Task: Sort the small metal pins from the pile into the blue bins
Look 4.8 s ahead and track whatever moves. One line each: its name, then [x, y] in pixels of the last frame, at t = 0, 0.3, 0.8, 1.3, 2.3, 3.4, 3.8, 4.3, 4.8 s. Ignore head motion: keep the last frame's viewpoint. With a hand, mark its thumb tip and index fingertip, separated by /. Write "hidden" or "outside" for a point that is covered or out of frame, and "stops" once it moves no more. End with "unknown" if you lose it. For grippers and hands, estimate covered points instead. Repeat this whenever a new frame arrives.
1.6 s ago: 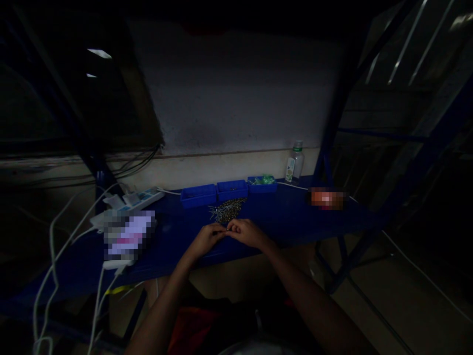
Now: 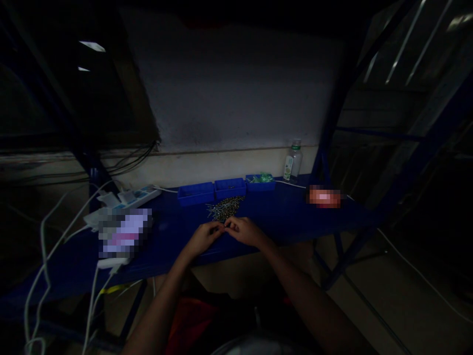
small metal pin: [225, 228] [225, 226] [224, 229] [226, 228] [225, 228] [216, 181] hidden hidden hidden
left hand: [225, 229]/[227, 232] [223, 228]/[225, 231] [221, 231]/[224, 231] [224, 232]/[227, 230] [223, 229]/[224, 230] [218, 182]/[215, 182] [213, 197]/[211, 194] [217, 220]/[218, 218] [218, 220]/[217, 223]

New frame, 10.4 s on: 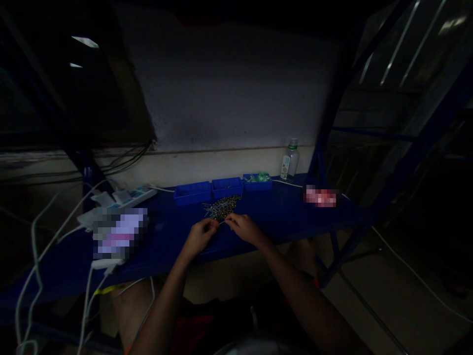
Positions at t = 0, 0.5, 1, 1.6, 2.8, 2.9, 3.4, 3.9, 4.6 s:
small metal pin: [222, 222] [221, 226] [223, 224] [225, 227] [224, 227] [225, 229] [223, 227] [223, 226] [196, 189]
left hand: [218, 226]/[220, 227] [218, 225]/[220, 226] [220, 226]/[222, 225] [222, 228]/[224, 227] [221, 230]/[224, 230] [223, 232]/[226, 232] [223, 231]/[225, 230] [220, 231]/[224, 230] [199, 191]/[198, 192]

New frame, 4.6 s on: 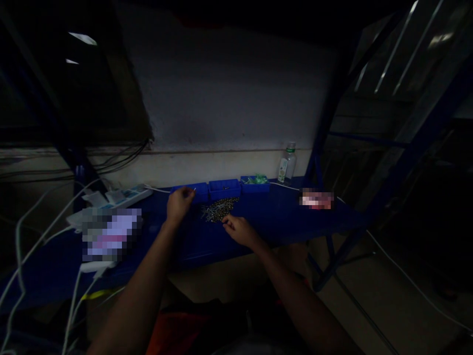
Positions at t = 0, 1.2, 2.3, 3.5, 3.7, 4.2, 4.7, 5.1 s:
small metal pin: hidden [203, 214] [221, 225] stops
left hand: [197, 192]/[196, 193] [202, 216]/[201, 218] [217, 228]/[218, 228] stops

